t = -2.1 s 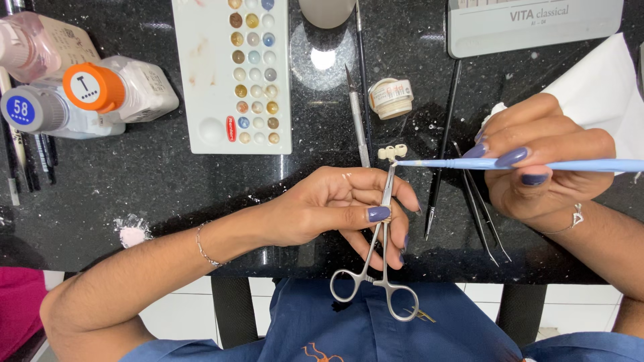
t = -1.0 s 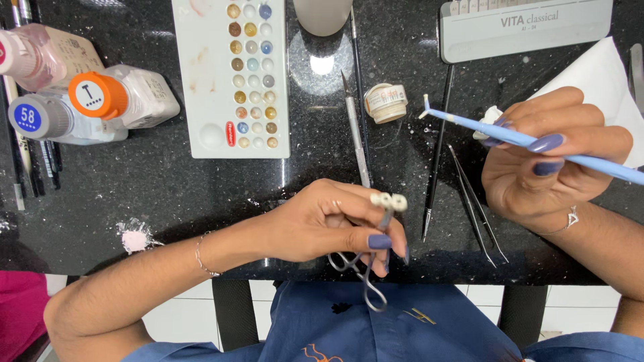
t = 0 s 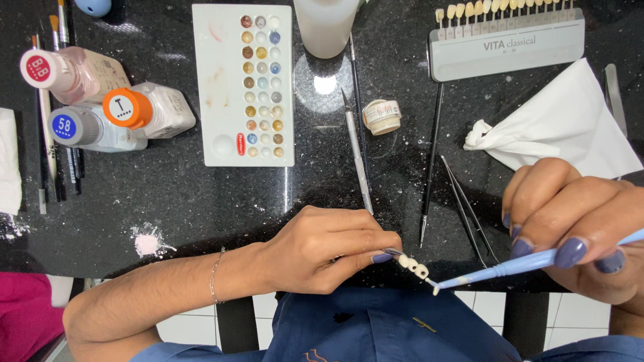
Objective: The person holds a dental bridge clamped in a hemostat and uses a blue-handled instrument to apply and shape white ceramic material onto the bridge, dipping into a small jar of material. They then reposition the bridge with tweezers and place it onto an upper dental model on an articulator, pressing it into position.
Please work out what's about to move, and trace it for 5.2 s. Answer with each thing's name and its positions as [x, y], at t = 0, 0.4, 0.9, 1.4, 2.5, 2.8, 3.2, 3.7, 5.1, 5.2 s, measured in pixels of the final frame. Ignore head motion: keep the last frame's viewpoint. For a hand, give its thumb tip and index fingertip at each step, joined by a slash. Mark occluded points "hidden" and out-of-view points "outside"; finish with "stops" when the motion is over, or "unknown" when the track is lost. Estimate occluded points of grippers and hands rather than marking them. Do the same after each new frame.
metal hemostat: [390, 252] [389, 247] [387, 245] [387, 245] [386, 246] [387, 246] [387, 247] [387, 249] [363, 233] [361, 233]
white dental bridge: [414, 265] [414, 260] [412, 259] [412, 260] [411, 260] [412, 261] [412, 262] [411, 263] [377, 250] [376, 248]
blue-handled dental instrument: [569, 253] [547, 234] [541, 236] [539, 235] [548, 244] [548, 244] [554, 246] [556, 251] [537, 264] [532, 262]
left hand: [378, 255]/[396, 243] [378, 250]/[394, 238] [376, 251]/[393, 236] [375, 250]/[394, 236] [376, 250]/[393, 238] [376, 250]/[392, 237] [375, 251]/[392, 238] [375, 253]/[391, 239] [353, 231]/[362, 218] [351, 233]/[361, 218]
right hand: [605, 261]/[572, 250] [566, 235]/[545, 229] [563, 236]/[542, 232] [558, 236]/[538, 232] [572, 245]/[545, 243] [568, 246]/[543, 244] [576, 243]/[546, 250] [577, 251]/[550, 255] [541, 273]/[534, 264] [550, 269]/[527, 261]

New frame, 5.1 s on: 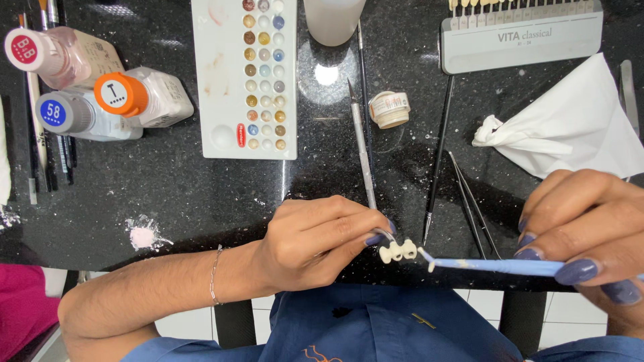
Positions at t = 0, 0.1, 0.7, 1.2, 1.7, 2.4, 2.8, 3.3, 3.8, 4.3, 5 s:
blue-handled dental instrument: [574, 269] [569, 267] [557, 260] [555, 253] [558, 252] [549, 259] [549, 254] [549, 258] [564, 258] [543, 253] [543, 254]
right hand: [578, 279]/[571, 269] [591, 276]/[563, 266] [562, 268]/[556, 263] [561, 263]/[554, 256] [573, 258]/[555, 256] [573, 266]/[547, 259] [571, 260]/[545, 255] [567, 269]/[548, 260] [570, 263]/[559, 257] [550, 254]/[540, 248] [545, 256]/[536, 251]

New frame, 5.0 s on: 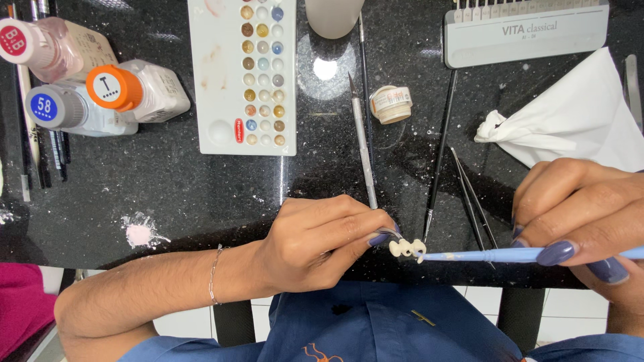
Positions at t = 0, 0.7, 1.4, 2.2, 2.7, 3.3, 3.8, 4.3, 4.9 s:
metal hemostat: [387, 232] [388, 231] [387, 229] [388, 235] [389, 238] [392, 246] [383, 272] [375, 263] [378, 266]
white dental bridge: [408, 248] [409, 248] [408, 246] [410, 253] [411, 252] [414, 244] [393, 270] [375, 199] [377, 188]
blue-handled dental instrument: [558, 254] [550, 256] [547, 252] [604, 130] [522, 203] [489, 184] [506, 191] [515, 184] [515, 170]
left hand: [369, 233]/[387, 217] [368, 233]/[387, 217] [369, 232]/[386, 216] [369, 237]/[386, 221] [374, 241]/[391, 224] [380, 255]/[401, 232] [388, 265]/[405, 255] [380, 253]/[397, 241] [385, 249]/[408, 234]
right hand: [561, 257]/[551, 251] [554, 259]/[555, 255] [538, 249]/[545, 243] outside/[591, 171] [479, 229]/[491, 228] [459, 192]/[466, 173] [466, 197]/[466, 171] [483, 184]/[484, 162] [480, 167]/[495, 154]

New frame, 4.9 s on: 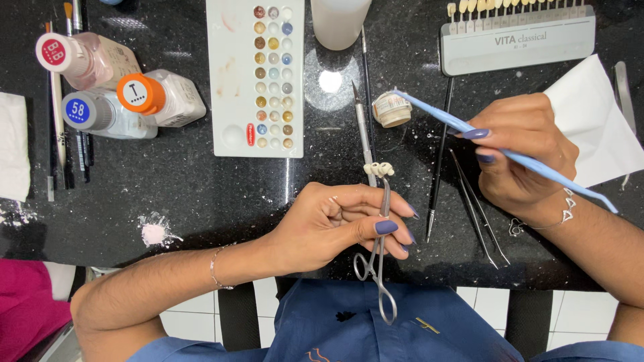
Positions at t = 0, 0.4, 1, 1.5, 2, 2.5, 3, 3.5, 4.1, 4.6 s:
metal hemostat: [380, 239] [387, 251] [405, 251] [403, 251] [403, 255] [397, 256] [396, 256] [390, 245] stops
white dental bridge: [378, 169] [393, 188] [422, 214] [417, 218] [419, 227] [411, 226] [411, 221] [404, 214] stops
blue-handled dental instrument: [500, 149] [525, 160] [530, 132] [533, 131] [526, 138] [566, 199] [549, 262] [528, 256] [521, 258] [521, 257]
left hand: [386, 222]/[407, 211] [393, 238]/[417, 236] [402, 259]/[413, 254] [402, 263]/[415, 253] [399, 268]/[410, 260] [392, 273]/[406, 264] [392, 273]/[403, 265] [386, 263]/[397, 254] stops
right hand: [469, 147]/[482, 136] [491, 161]/[504, 144] [495, 128]/[502, 119] [483, 132]/[478, 119] [482, 138]/[478, 132] [530, 209]/[553, 188] [537, 259]/[541, 264] [521, 253]/[519, 256] [520, 252]/[513, 255] [520, 251]/[508, 251]

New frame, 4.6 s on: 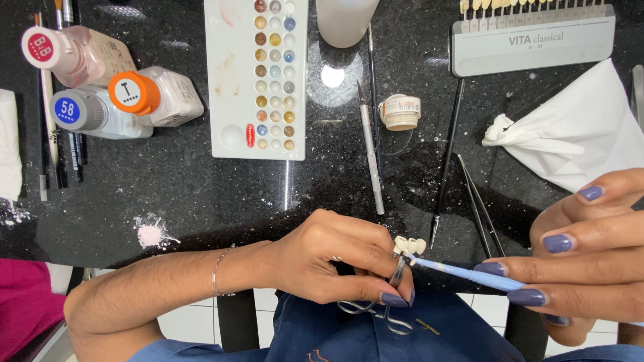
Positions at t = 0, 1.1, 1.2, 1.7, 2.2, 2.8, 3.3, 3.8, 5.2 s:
right hand: [536, 284]/[523, 284] [535, 279]/[518, 275] [530, 273]/[512, 270] [539, 266]/[515, 254] [537, 285]/[513, 274] [552, 286]/[540, 278] [552, 282]/[535, 272] [542, 286]/[520, 270] [540, 301]/[528, 283]

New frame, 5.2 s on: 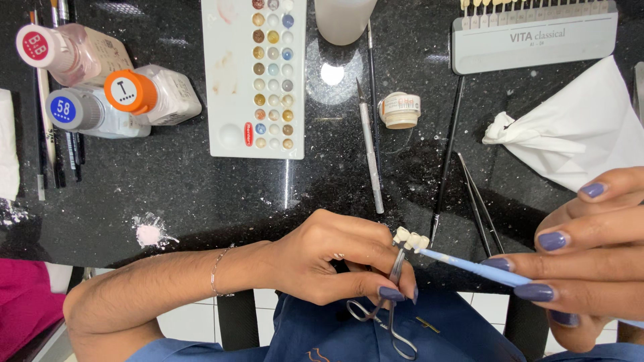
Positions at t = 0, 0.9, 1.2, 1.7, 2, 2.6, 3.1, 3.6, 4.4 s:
white dental bridge: [411, 239] [412, 248] [411, 249] [412, 248] [413, 254] [408, 263] [410, 254] stops
blue-handled dental instrument: [545, 289] [539, 297] [544, 290] [537, 296] [535, 209] [494, 193] [541, 314] [538, 307] [537, 301]
left hand: [390, 295]/[405, 290] [388, 294]/[397, 288] [387, 294]/[400, 286] [388, 293]/[396, 285] [390, 300]/[401, 287] [383, 308]/[391, 297] [386, 297]/[395, 290] [386, 298]/[395, 291] [388, 297]/[401, 287]
right hand: [540, 304]/[528, 287] [556, 310]/[543, 293] [548, 289]/[531, 280] [565, 305]/[548, 291] [503, 208]/[513, 196] [464, 174]/[455, 168] [525, 283]/[527, 287] [520, 284]/[523, 286] [526, 287]/[528, 288]

